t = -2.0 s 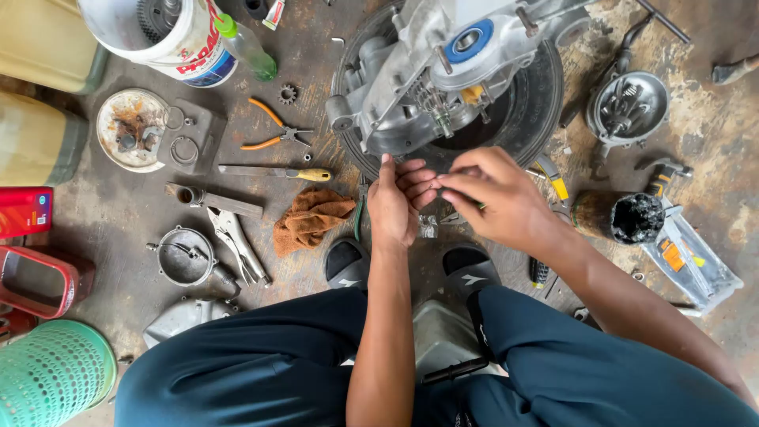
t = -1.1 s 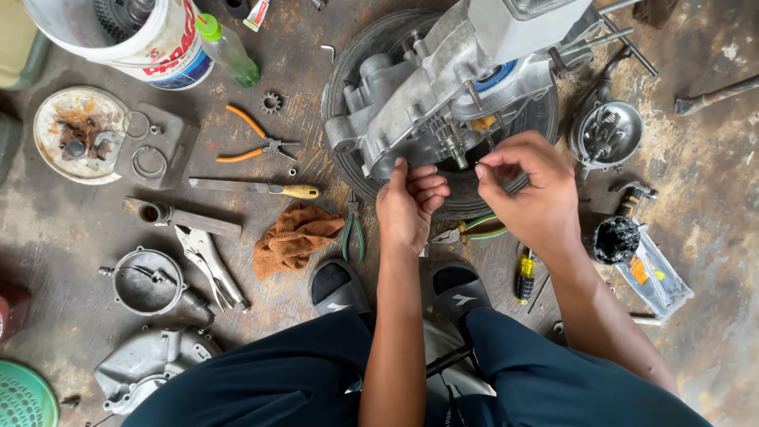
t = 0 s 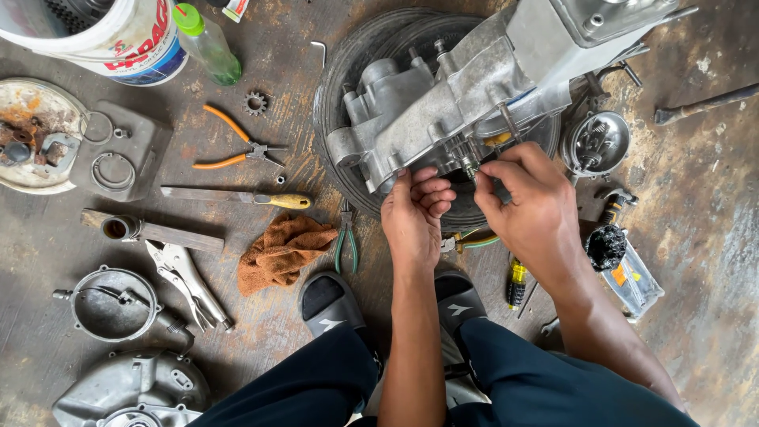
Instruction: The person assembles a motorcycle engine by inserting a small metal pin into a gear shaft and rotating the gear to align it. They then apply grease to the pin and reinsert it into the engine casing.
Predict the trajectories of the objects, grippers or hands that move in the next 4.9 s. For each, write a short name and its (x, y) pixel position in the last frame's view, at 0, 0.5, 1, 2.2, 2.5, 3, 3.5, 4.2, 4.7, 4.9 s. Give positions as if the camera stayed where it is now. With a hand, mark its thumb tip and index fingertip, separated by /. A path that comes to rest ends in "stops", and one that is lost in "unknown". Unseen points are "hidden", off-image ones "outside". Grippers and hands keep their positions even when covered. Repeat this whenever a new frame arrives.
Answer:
left hand: (400, 172)/(428, 173) (402, 171)/(430, 174) (401, 171)/(430, 174) (401, 171)/(429, 173) (401, 171)/(429, 175) (399, 180)/(425, 180) (400, 184)/(417, 182) (412, 180)/(429, 181) (410, 184)/(426, 184) (407, 184)/(424, 183)
right hand: (486, 174)/(484, 177) (484, 172)/(487, 173) (496, 177)/(488, 163) (509, 178)/(484, 170) (512, 176)/(488, 170) (529, 172)/(517, 159) (541, 178)/(543, 169) (526, 191)/(528, 174) (532, 189)/(530, 173) (541, 180)/(540, 169)

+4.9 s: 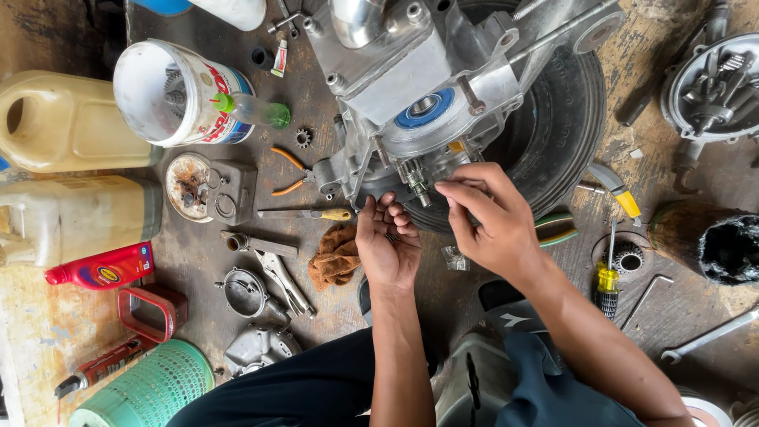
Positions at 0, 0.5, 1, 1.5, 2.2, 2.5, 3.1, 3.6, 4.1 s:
bunch of small metal pins: (390, 236) (384, 235) (379, 234) (381, 234) (383, 235) (386, 233) (378, 241) (372, 250) (366, 259)
left hand: (366, 198)/(387, 195) (360, 194)/(383, 190) (355, 193)/(377, 190) (356, 193)/(379, 191) (359, 193)/(382, 190) (360, 194)/(383, 190) (316, 217)/(358, 184) (307, 229)/(349, 194) (315, 225)/(360, 196)
right hand: (458, 192)/(433, 184) (455, 157)/(423, 185) (453, 155)/(417, 184) (449, 150)/(414, 182) (436, 171)/(431, 180) (444, 193)/(430, 189) (413, 251)/(406, 246) (364, 257)/(352, 248) (370, 267)/(360, 255)

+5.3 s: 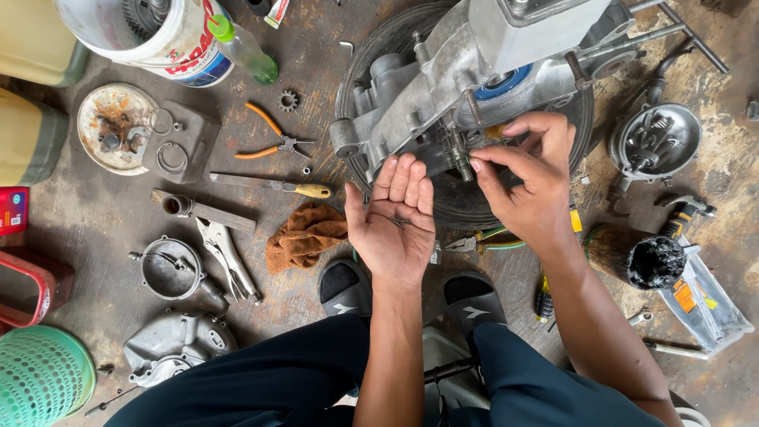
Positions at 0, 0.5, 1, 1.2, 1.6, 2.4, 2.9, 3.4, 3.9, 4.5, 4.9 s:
small metal pin: hidden hidden hidden hidden hidden hidden (481, 201) (470, 164) (461, 160) hidden hidden
left hand: (344, 188)/(391, 160) (344, 187)/(391, 160) (344, 187)/(391, 159) (344, 186)/(391, 158) (343, 184)/(401, 152) (352, 182)/(427, 150) (385, 174)/(428, 163) (420, 178)/(439, 176) (400, 177)/(424, 172) (442, 180)/(447, 167) (448, 182)/(457, 158)
right hand: (474, 155)/(473, 155) (472, 159)/(471, 157) (480, 168)/(471, 160) (485, 169)/(470, 163) (483, 182)/(469, 171) (434, 224)/(432, 225) (485, 201)/(484, 195) (476, 160)/(476, 160) (465, 158)/(470, 163) (473, 150)/(475, 159) (470, 147)/(470, 157)

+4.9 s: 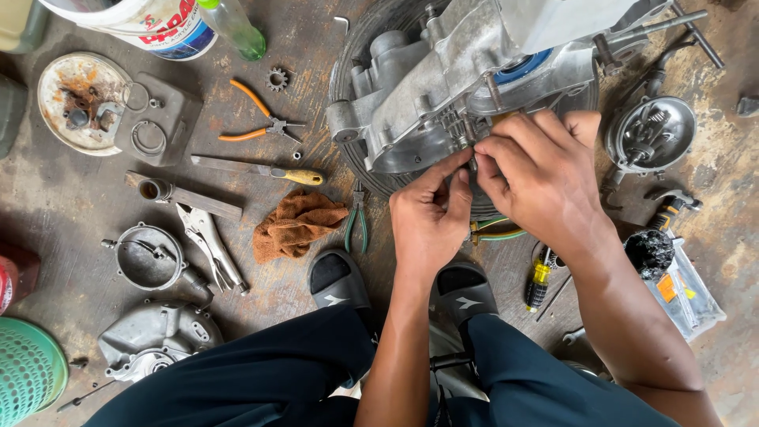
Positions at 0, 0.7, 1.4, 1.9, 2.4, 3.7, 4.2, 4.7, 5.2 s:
left hand: (459, 177)/(470, 151) (437, 174)/(449, 151) (452, 180)/(467, 158) (447, 180)/(462, 153) (449, 177)/(466, 150) (387, 162)/(427, 151) (382, 163)/(425, 148) (371, 159)/(427, 135) (371, 162)/(444, 130)
right hand: (487, 140)/(487, 151) (495, 147)/(496, 150) (484, 142)/(483, 155) (499, 152)/(487, 155) (502, 153)/(483, 157) (511, 162)/(481, 156) (513, 158)/(487, 149) (495, 163)/(487, 160) (436, 204)/(430, 196)

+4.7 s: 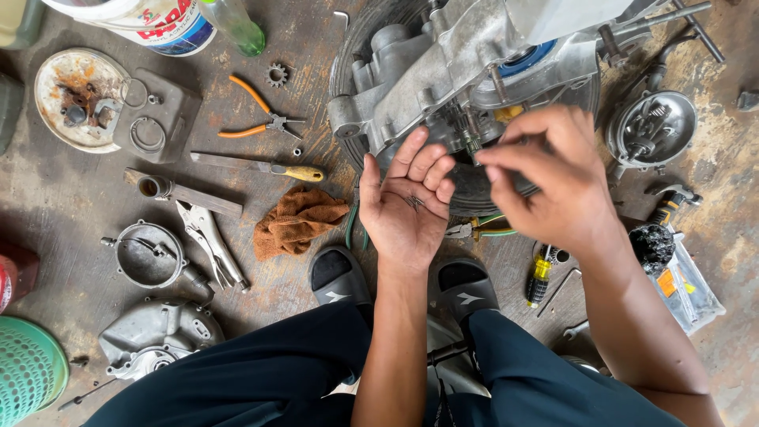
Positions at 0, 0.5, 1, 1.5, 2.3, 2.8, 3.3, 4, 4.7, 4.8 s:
small metal pin: hidden hidden (507, 167) (481, 154) (460, 147) (458, 143) (454, 153) (457, 152) hidden hidden
left hand: (366, 158)/(423, 134) (366, 161)/(440, 130) (366, 156)/(430, 131) (362, 158)/(421, 132) (368, 158)/(424, 133) (368, 154)/(422, 130) (371, 155)/(424, 131) (365, 164)/(436, 133) stops
right hand: (491, 163)/(482, 160) (431, 203)/(426, 195) (509, 176)/(513, 166) (486, 149)/(488, 144) (470, 145)/(464, 143) (468, 141)/(463, 143) (454, 147)/(459, 154) (459, 145)/(463, 152) (461, 148)/(471, 156) (460, 149)/(473, 155)

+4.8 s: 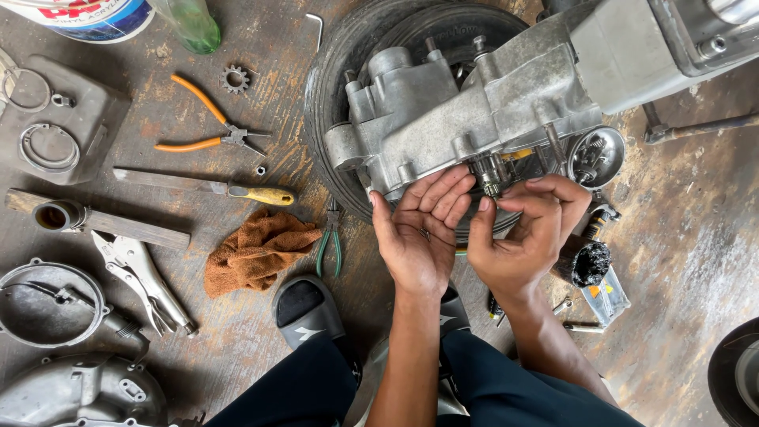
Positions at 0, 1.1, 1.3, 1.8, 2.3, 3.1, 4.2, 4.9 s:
left hand: (365, 197)/(442, 167) (365, 195)/(441, 166) (363, 196)/(445, 161) (363, 200)/(452, 158) (369, 200)/(462, 157) (355, 195)/(437, 161) stops
right hand: (486, 192)/(506, 202) (487, 207)/(516, 203) (459, 228)/(458, 222) (439, 229)/(429, 220) (444, 231)/(438, 230) (494, 189)/(501, 192) (492, 184)/(501, 189) (493, 186)/(495, 185)

